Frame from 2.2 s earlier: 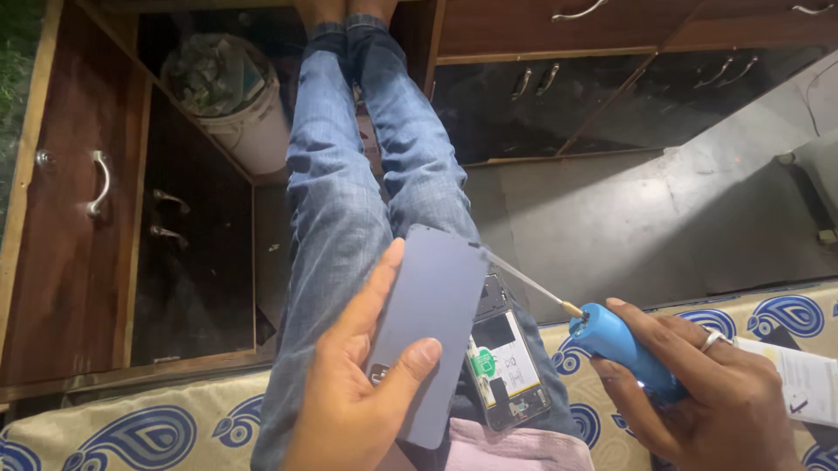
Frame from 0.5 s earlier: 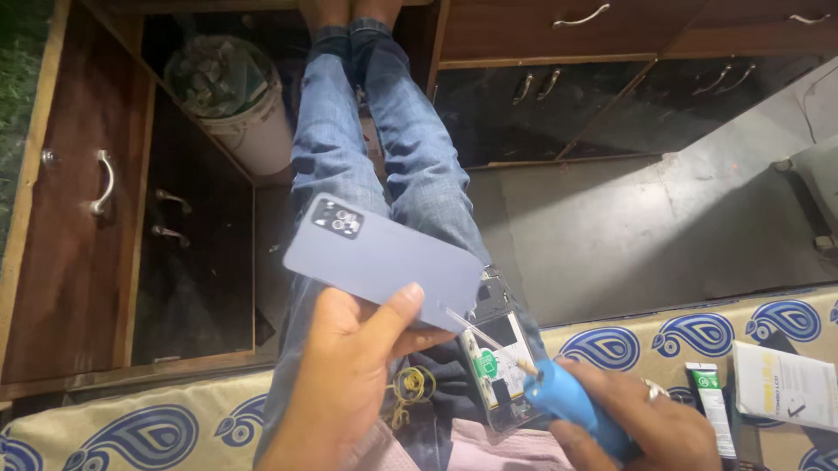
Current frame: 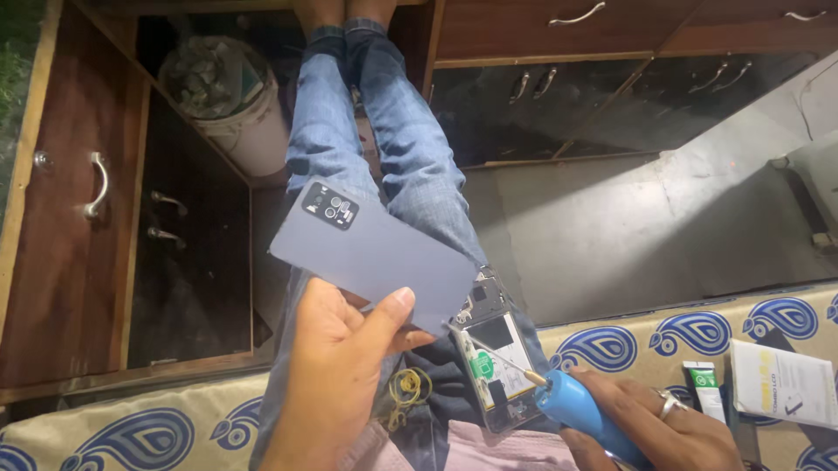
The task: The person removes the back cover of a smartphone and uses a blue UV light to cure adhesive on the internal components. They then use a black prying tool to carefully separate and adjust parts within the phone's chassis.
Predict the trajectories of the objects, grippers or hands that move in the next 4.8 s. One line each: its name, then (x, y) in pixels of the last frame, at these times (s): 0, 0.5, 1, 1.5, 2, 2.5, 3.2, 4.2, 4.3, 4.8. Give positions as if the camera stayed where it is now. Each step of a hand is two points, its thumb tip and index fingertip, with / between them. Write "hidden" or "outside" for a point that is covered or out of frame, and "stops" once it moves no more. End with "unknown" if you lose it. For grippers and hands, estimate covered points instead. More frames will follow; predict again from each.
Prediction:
blue-grey phone back cover: (373, 256) (371, 257) (374, 257) (372, 257) (370, 255) (372, 253) (382, 265) (436, 305) (465, 333) (488, 361)
blue rotary tool with metal rod: (589, 419) (592, 418) (600, 411) (598, 412) (599, 413) (599, 409) (620, 381) (656, 366) (630, 350) (588, 329)
small black camera lens cover: (330, 205) (327, 206) (333, 206) (329, 208) (324, 206) (326, 203) (342, 211) (418, 232) (460, 255) (508, 295)
left hand: (402, 292)/(394, 260) (403, 292)/(394, 267) (409, 297)/(397, 264) (408, 299)/(396, 265) (405, 294)/(390, 270) (407, 295)/(396, 267) (415, 304)/(403, 272) (442, 329)/(437, 286) (459, 331)/(462, 298) (487, 349)/(468, 289)
right hand: (579, 428)/(584, 367) (587, 430)/(589, 365) (590, 425)/(593, 362) (589, 425)/(592, 361) (590, 426)/(593, 361) (591, 422)/(594, 359) (602, 400)/(613, 338) (640, 360)/(636, 322) (608, 350)/(601, 314) (542, 340)/(564, 289)

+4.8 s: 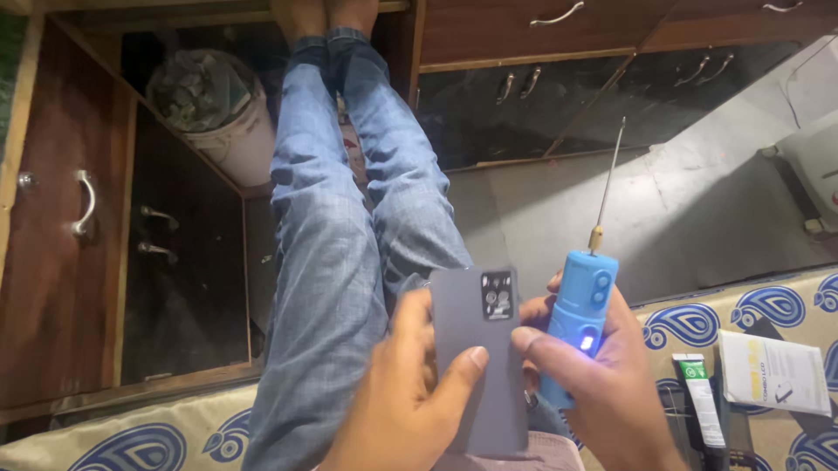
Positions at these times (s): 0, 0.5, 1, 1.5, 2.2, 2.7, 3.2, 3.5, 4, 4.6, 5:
blue-grey phone back cover: (478, 362) (474, 372) (473, 380) (477, 380) (483, 388) (466, 383) (468, 390) (469, 397) (465, 385) (489, 340) (395, 327)
blue rotary tool with metal rod: (576, 327) (578, 343) (573, 357) (570, 355) (583, 352) (529, 372) (555, 366) (587, 371) (642, 334) (633, 326) (591, 324)
small black camera lens cover: (496, 296) (488, 312) (482, 313) (477, 310) (498, 322) (482, 326) (493, 331) (502, 329) (536, 315) (544, 301) (518, 319)
left hand: (475, 351)/(455, 291) (491, 344)/(472, 300) (487, 357)/(468, 318) (478, 354)/(464, 318) (484, 358)/(458, 285) (457, 364)/(451, 278) (462, 373)/(456, 284) (464, 381)/(461, 287) (452, 351)/(452, 280) (461, 310)/(456, 263) (363, 297)/(353, 237)
right hand: (531, 339)/(552, 287) (519, 362)/(555, 307) (508, 374)/(549, 326) (508, 373)/(549, 322) (528, 366)/(561, 314) (495, 364)/(529, 322) (499, 351)/(538, 328) (514, 339)/(563, 327) (567, 324)/(614, 296) (579, 333)/(597, 290) (535, 338)/(557, 289)

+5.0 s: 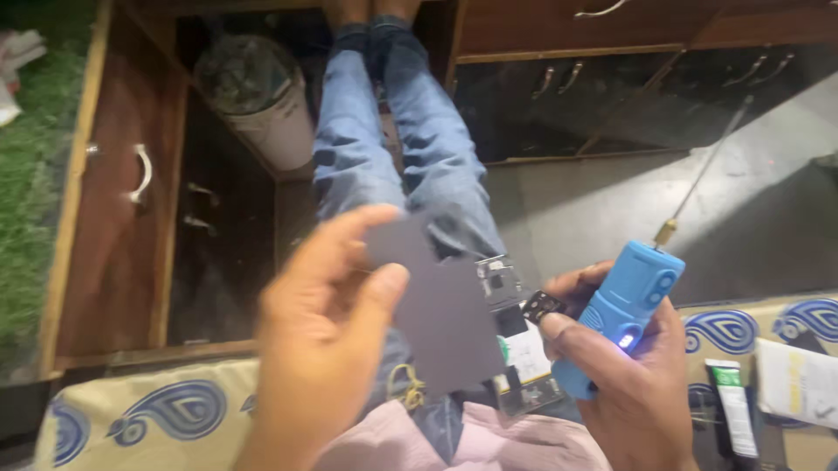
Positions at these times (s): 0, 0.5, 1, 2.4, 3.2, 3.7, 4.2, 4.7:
blue-grey phone back cover: (436, 298) (239, 307) outside outside stops
blue rotary tool with metal rod: (618, 318) (451, 286) (179, 383) (519, 325) (655, 359) (698, 364) (745, 380) (707, 399)
small black camera lens cover: (542, 309) (390, 289) (180, 427) (451, 326) (533, 355) (633, 369) (624, 375) (624, 375)
black phone wrapped in yellow rubber bands: (703, 425) (703, 425) (703, 425) (703, 425) (703, 425) (703, 425) (703, 425) (720, 470)
left hand: (393, 275)/(386, 215) (204, 270)/(180, 215) (79, 458)/(70, 425) (430, 326)/(438, 297) (531, 367)/(525, 353) (627, 367)/(642, 337) (636, 364)/(646, 340) (653, 372)/(656, 336)
right hand: (559, 328)/(584, 281) (403, 300)/(423, 253) (174, 428)/(178, 386) (475, 336)/(485, 296) (615, 342)/(611, 323) (651, 371)/(663, 349) (677, 387)/(720, 372) (656, 419)/(721, 398)

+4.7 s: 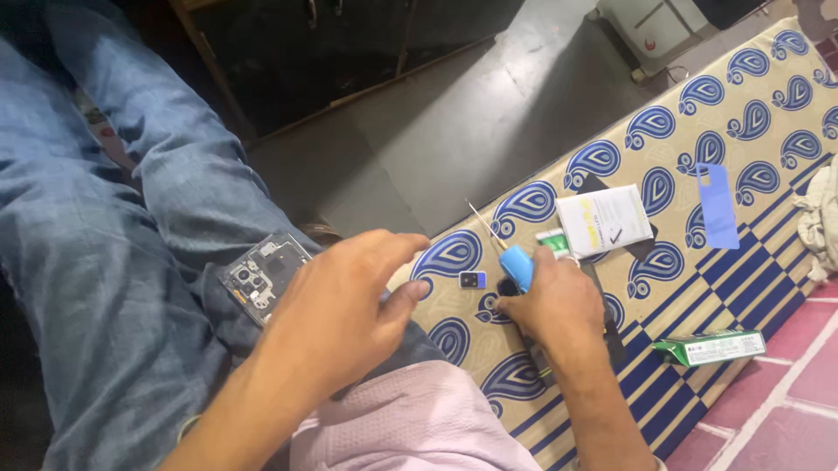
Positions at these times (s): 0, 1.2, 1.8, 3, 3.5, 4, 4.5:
blue rotary tool with metal rod: (521, 271) (792, 219) (620, 277) (607, 300) stops
black electric screwdriver: hidden hidden hidden (621, 230) (397, 236) (388, 243) (375, 242)
black phone wrapped in yellow rubber bands: (530, 334) (748, 267) (755, 255) hidden hidden hidden hidden
opened smartphone with exposed battery: (278, 294) (278, 294) (278, 294) (278, 294) (279, 323) (264, 328) (269, 329)
left hand: (423, 286)/(422, 247) (361, 272)/(354, 223) (573, 259)/(586, 205) (228, 298)/(174, 243) (234, 328)/(187, 265) (226, 324)/(159, 261) (229, 313)/(183, 256)
right hand: (497, 305)/(540, 261) (743, 217)/(782, 237) (627, 261)/(640, 265) (580, 271)/(580, 256) (361, 247)/(367, 227) (336, 261)/(353, 234) (324, 268)/(339, 239)

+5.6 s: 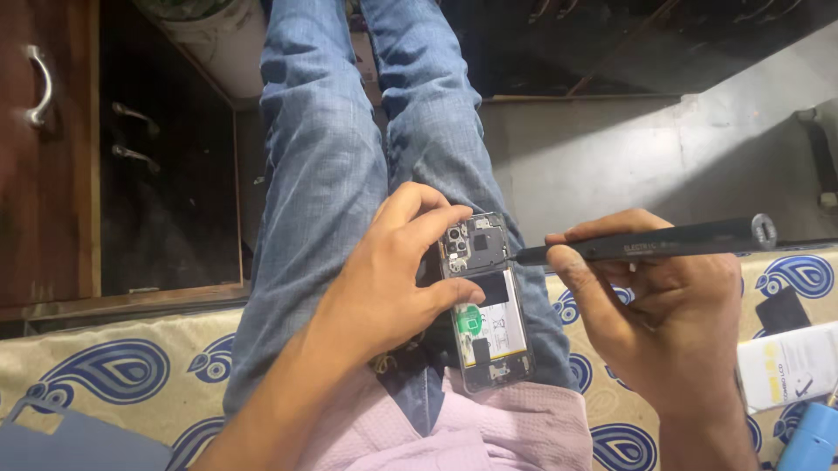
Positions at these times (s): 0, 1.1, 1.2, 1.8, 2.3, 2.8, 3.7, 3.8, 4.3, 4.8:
black electric screwdriver: (644, 245) (653, 239) (653, 239) (654, 250) (698, 254) (527, 222) (496, 228) (519, 229) (587, 220) (659, 212)
left hand: (476, 297)/(465, 214) (471, 287)/(455, 207) (471, 288)/(455, 209) (474, 290)/(460, 212) (479, 279)/(478, 217) (481, 247)/(496, 210) (481, 249)/(489, 233) (492, 248)/(500, 237) (500, 230)/(503, 238) (475, 243)/(467, 232)
right hand: (560, 253)/(565, 242) (567, 246)/(572, 241) (567, 245)/(573, 240) (571, 251)/(580, 243) (600, 248)/(613, 239) (529, 258)/(526, 210) (523, 262)/(532, 181) (523, 252)/(557, 177) (543, 238)/(592, 225) (598, 211)/(599, 193)

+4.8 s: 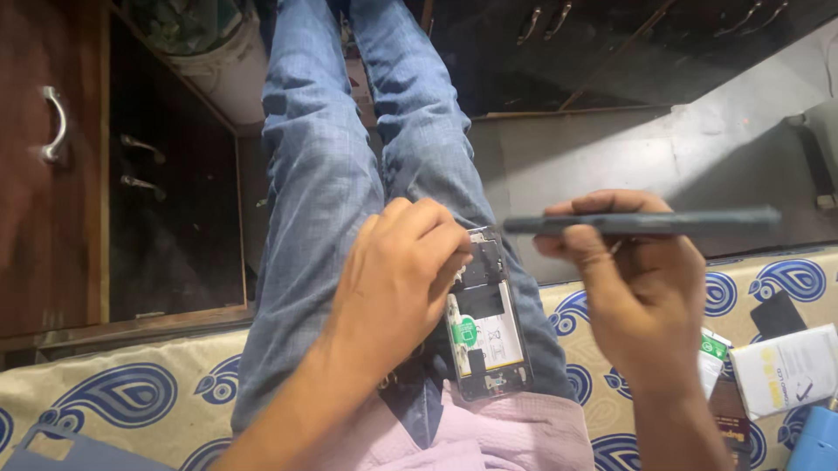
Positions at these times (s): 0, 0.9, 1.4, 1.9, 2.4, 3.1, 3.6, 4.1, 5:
black electric screwdriver: (639, 224) (594, 204) (585, 186) (589, 195) (589, 198) (599, 202) (599, 194) (602, 192) (612, 195)
left hand: (466, 258)/(458, 248) (464, 262)/(455, 252) (462, 263)/(451, 255) (464, 263)/(453, 255) (463, 264)/(452, 253) (465, 263)/(454, 256) (467, 264)/(458, 251) (458, 247)/(454, 240) (454, 247)/(459, 221)
right hand: (581, 225)/(582, 207) (536, 224)/(567, 187) (528, 218)/(549, 185) (531, 225)/(544, 193) (530, 225)/(536, 201) (539, 224)/(542, 203) (538, 218)/(544, 202) (540, 216)/(548, 201) (552, 215)/(562, 200)

